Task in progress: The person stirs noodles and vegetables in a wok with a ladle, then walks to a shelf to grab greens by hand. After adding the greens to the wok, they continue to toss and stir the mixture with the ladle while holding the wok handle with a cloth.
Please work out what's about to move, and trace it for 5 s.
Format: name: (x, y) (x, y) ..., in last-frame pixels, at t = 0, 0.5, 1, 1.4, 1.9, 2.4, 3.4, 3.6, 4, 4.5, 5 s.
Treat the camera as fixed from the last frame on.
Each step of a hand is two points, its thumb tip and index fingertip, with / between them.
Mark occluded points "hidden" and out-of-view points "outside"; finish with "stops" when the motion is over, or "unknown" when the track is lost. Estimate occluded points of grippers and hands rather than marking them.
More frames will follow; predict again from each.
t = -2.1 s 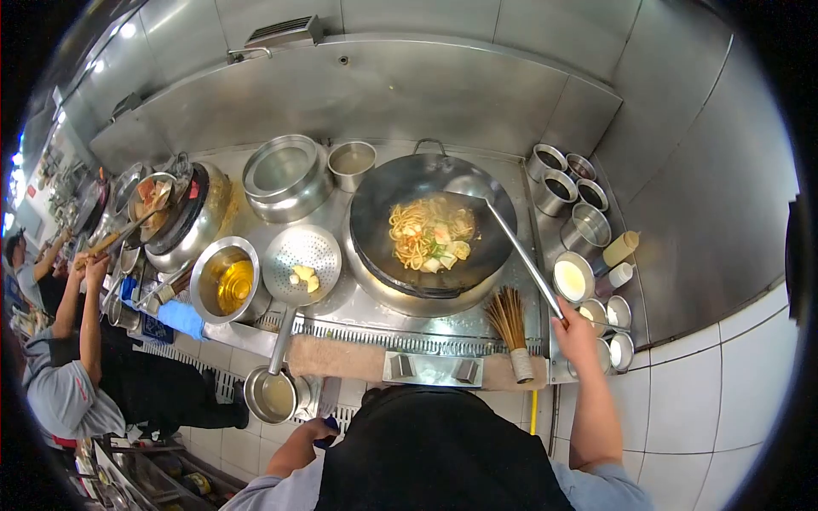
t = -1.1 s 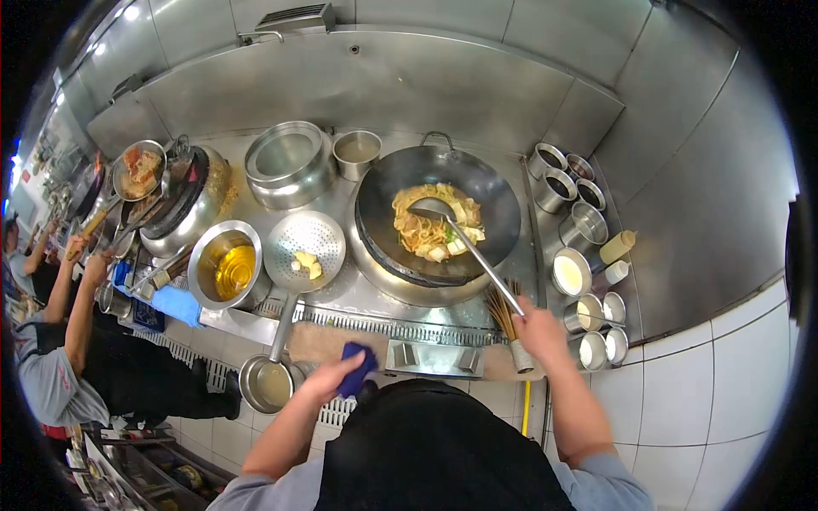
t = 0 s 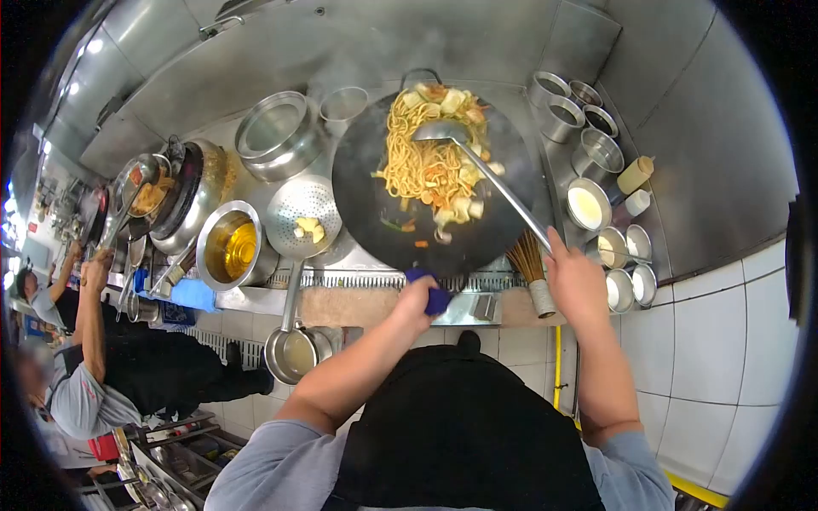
long steel ladle with wooden grip: (491, 176) (498, 208) (520, 231) (530, 168) (455, 162) (473, 188) (546, 209) (540, 181) (506, 171) (482, 160) (457, 175)
large black wok: (432, 181) (435, 170) (432, 160) (432, 156) stops
dark purple cloth: (431, 293) (428, 248) (426, 237) (428, 228) (427, 229) (419, 232) (389, 276) (388, 278) (385, 285) (382, 286) (410, 253)
stir-fried noodles and vegetables: (435, 156) (429, 176) (427, 163) (429, 157) (426, 162) (439, 159) (421, 156) (424, 160) stops
left hand: (437, 283)/(437, 276) (428, 231)/(430, 236) (428, 221)/(428, 224) (430, 217)/(428, 218) (430, 218)/(428, 218) (416, 206)/(428, 223) (395, 259)/(400, 269) (395, 260)/(400, 271) (389, 269)/(394, 277) (388, 272)/(395, 279) (392, 224)/(417, 237)
right hand: (551, 263)/(556, 235) (568, 278)/(566, 253) (606, 300)/(601, 267) (576, 246)/(580, 222) (519, 206)/(511, 185) (558, 220)/(547, 199) (619, 271)/(620, 246) (579, 263)/(585, 245) (524, 254)/(531, 238) (496, 224)/(502, 207) (490, 245)/(498, 218)

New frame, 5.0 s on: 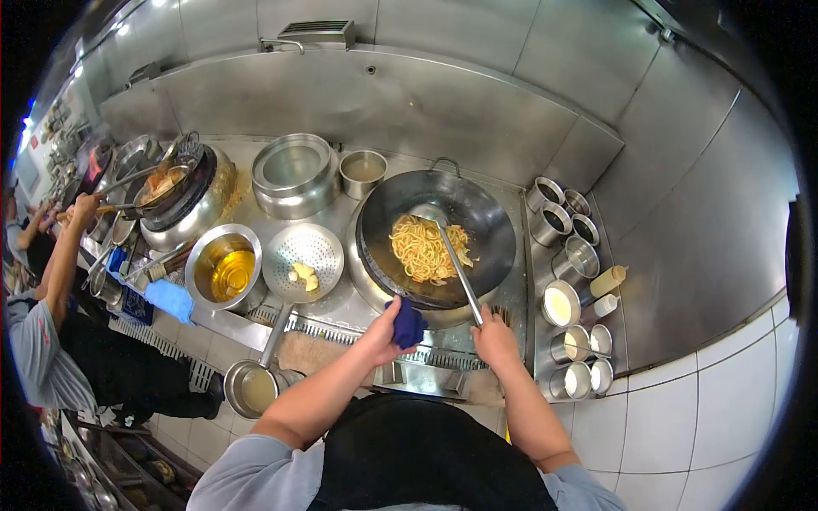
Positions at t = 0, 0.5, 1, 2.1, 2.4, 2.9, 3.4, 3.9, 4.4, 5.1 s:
long steel ladle with wooden grip: (455, 262) (482, 336) stops
dark purple cloth: (408, 323) (425, 305) (404, 333) (315, 467) (320, 435) (290, 487) (305, 480) outside outside (325, 498)
left hand: (397, 295)/(416, 310) (429, 292)/(427, 295) (400, 308)/(413, 323) (327, 479)/(312, 475) (333, 440)/(318, 428) (295, 499)/(283, 490) (317, 484)/(306, 473) outside/(334, 510) outside (336, 505)/(321, 497)
right hand: (475, 329)/(486, 306) (518, 376)/(531, 357) (493, 453)/(494, 460) (501, 469)/(504, 470) (487, 439)/(489, 445) outside (451, 503)/(458, 497) outside outside outside

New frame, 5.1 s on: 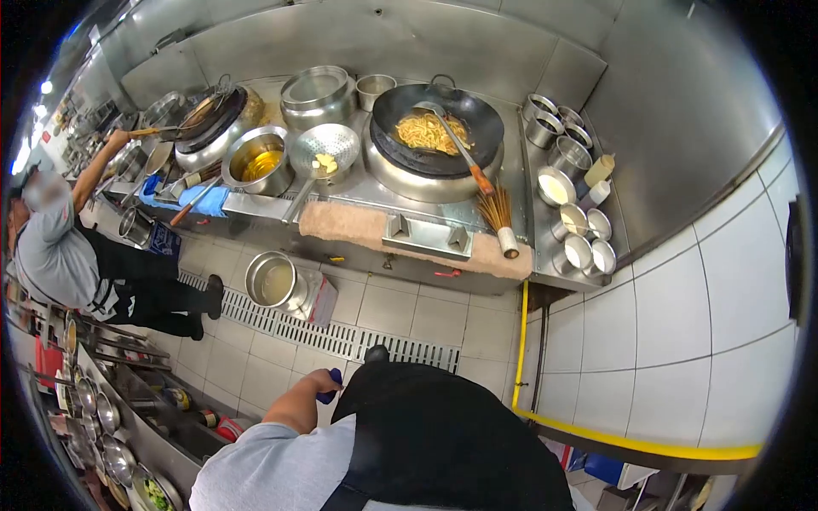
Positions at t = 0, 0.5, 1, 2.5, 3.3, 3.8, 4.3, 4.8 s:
long steel ladle with wooden grip: (452, 137) (452, 137) (452, 137) (450, 124) (452, 123) (465, 123) (494, 141) (496, 162)
dark purple cloth: (331, 385) (312, 355) (311, 330) (377, 202) (365, 201) (387, 199) (390, 206) (402, 182)
stir-fried noodles and vegetables: (429, 133) (429, 133) (429, 133) (429, 133) (428, 134) (431, 129) (427, 124) (431, 115)
left hand: (342, 390)/(328, 385) (323, 356)/(309, 355) (321, 331)/(307, 332) (376, 183)/(387, 197) (362, 184)/(376, 197) (387, 182)/(398, 195) (391, 188)/(401, 201) (403, 166)/(412, 180)
right hand: (504, 430)/(506, 433) (489, 388)/(494, 395) (484, 398)/(487, 399) (477, 162)/(471, 145) (477, 145)/(479, 136) (514, 148)/(506, 133) (541, 174)/(533, 154) (536, 191)/(536, 181)

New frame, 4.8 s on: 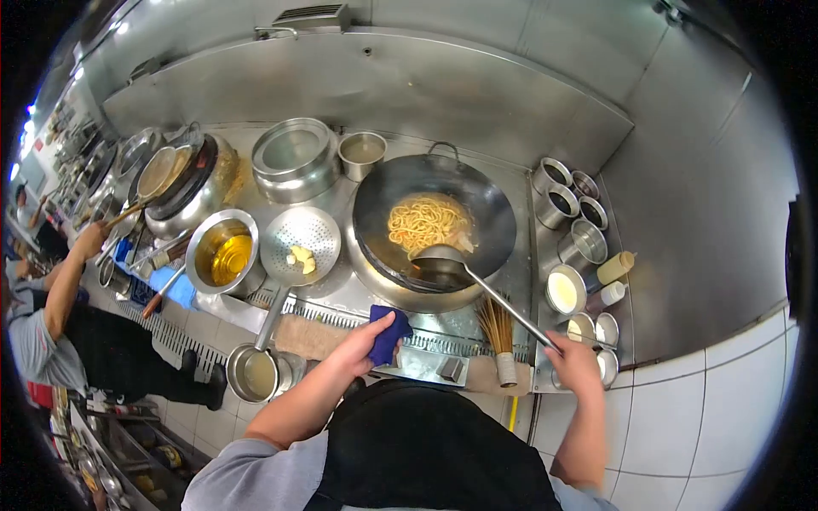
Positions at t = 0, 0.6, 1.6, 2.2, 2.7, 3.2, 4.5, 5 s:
long steel ladle with wooden grip: (505, 304) (523, 274) (524, 253) (498, 239) (527, 255) (585, 239) (484, 250) (456, 259)
dark purple cloth: (389, 332) (381, 341) (373, 350) (368, 352) (368, 352) (368, 355) (372, 347) (402, 302)
left hand: (390, 314)/(401, 325) (383, 323)/(394, 334) (377, 331)/(388, 343) (369, 332)/(381, 343) (370, 334)/(380, 344) (367, 337)/(378, 347) (374, 330)/(382, 339) (387, 273)/(410, 286)
right hand: (547, 350)/(550, 333) (560, 320)/(566, 307) (521, 309)/(522, 304) (514, 321)/(519, 300) (524, 322)/(523, 308) (586, 267)/(584, 263) (493, 322)/(498, 292) (474, 310)/(474, 281)

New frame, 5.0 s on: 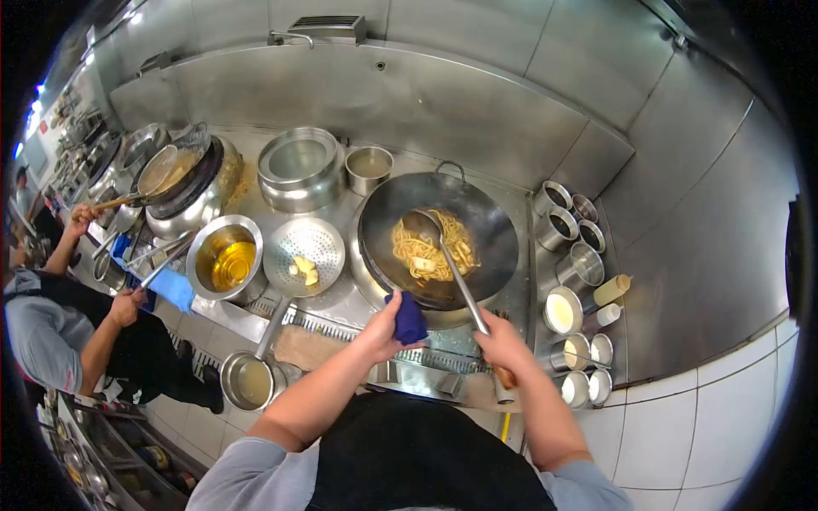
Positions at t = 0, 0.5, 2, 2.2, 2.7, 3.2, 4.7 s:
long steel ladle with wooden grip: (458, 277) (477, 293) (503, 314) (489, 290) (494, 307) (512, 318) (513, 266)
large black wok: (438, 239) (442, 237) (441, 258) (441, 258) (442, 254) (440, 247) (439, 238)
dark purple cloth: (408, 318) (425, 312) (423, 341) (415, 338) (424, 328) (421, 325) (404, 324)
stir-fried noodles and vegetables: (433, 247) (438, 245) (440, 262) (442, 250) (439, 262) (440, 255) (434, 243)
left hand: (395, 290)/(416, 303) (429, 296)/(430, 298) (428, 319)/(430, 325) (420, 321)/(421, 323) (429, 309)/(431, 313) (426, 309)/(426, 313) (408, 304)/(413, 317)
right hand: (478, 329)/(479, 300) (523, 351)/(519, 325) (555, 365)/(551, 337) (529, 345)/(528, 319) (541, 361)/(536, 334) (562, 374)/(560, 346) (554, 332)/(554, 308)

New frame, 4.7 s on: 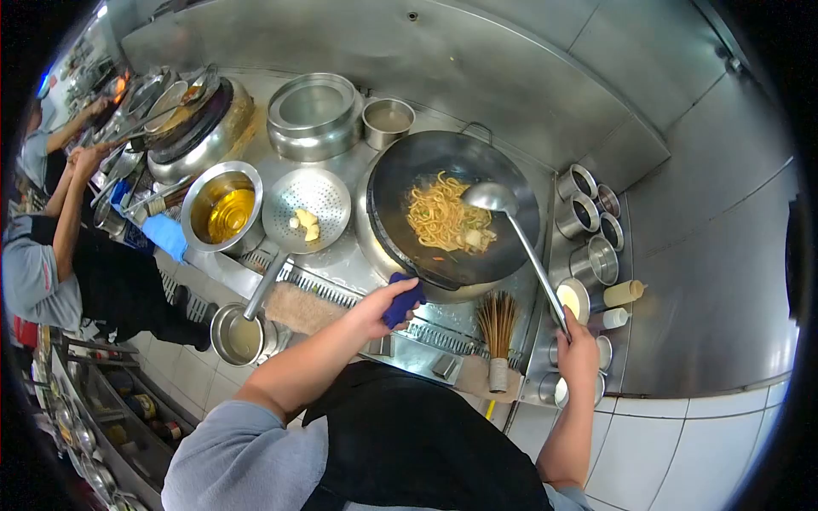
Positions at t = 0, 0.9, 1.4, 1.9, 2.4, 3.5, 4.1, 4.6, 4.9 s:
long steel ladle with wooden grip: (530, 253) (510, 249) (517, 262) (525, 275) (521, 292) (517, 244) (470, 229) (481, 246) (481, 246)
dark purple cloth: (404, 299) (382, 323) (380, 325) (383, 327) (382, 328) (360, 334) stops
left hand: (412, 278)/(415, 291) (395, 308)/(396, 317) (391, 311)/(394, 318) (395, 312)/(396, 319) (396, 315)/(397, 321) (370, 317)/(373, 329) (367, 319)/(372, 328) (371, 318)/(374, 326) (373, 315)/(369, 317)
right hand: (561, 333)/(567, 307) (520, 316)/(529, 297) (520, 327)/(531, 310) (534, 358)/(537, 339) (555, 367)/(561, 344) (511, 295)/(525, 276) (489, 287)/(496, 261) (483, 360)/(485, 341) (481, 395)/(479, 381)

